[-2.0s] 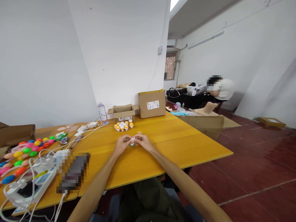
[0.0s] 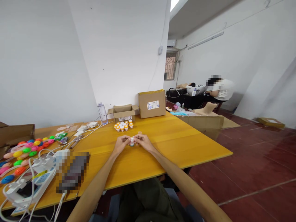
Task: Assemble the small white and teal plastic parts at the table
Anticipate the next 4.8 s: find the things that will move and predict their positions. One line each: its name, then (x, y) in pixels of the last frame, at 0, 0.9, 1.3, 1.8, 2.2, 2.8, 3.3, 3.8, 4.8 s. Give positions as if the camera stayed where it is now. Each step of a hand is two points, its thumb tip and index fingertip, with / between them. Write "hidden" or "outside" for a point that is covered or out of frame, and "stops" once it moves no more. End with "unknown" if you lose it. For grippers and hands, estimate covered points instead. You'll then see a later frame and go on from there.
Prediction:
left hand: (132, 138)/(132, 141) (133, 140)/(131, 141) (130, 140)/(131, 139) (127, 141)/(131, 139) (126, 141)/(130, 140) (125, 139)/(126, 139) (127, 136)/(127, 137) (130, 137)/(130, 139) (132, 138)/(133, 138)

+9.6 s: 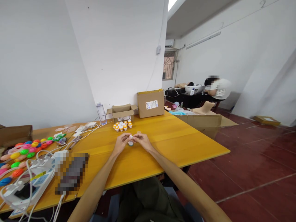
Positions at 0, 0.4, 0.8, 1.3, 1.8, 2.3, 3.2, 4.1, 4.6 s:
left hand: (132, 138)/(132, 136) (133, 140)/(132, 137) (132, 139)/(131, 137) (132, 139)/(131, 138) (133, 140)/(133, 138) (134, 146)/(131, 138) (133, 146)/(132, 143) stops

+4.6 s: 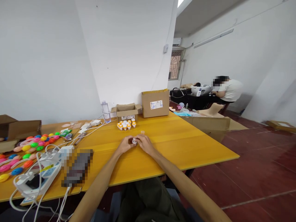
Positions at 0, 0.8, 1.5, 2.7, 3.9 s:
translucent plastic cap: (142, 133) (142, 133) (142, 133) hidden (135, 138)
right hand: (134, 139)/(132, 141) (134, 139)/(132, 141) (134, 140)/(132, 140) (141, 137)/(137, 135) (134, 140)/(131, 139)

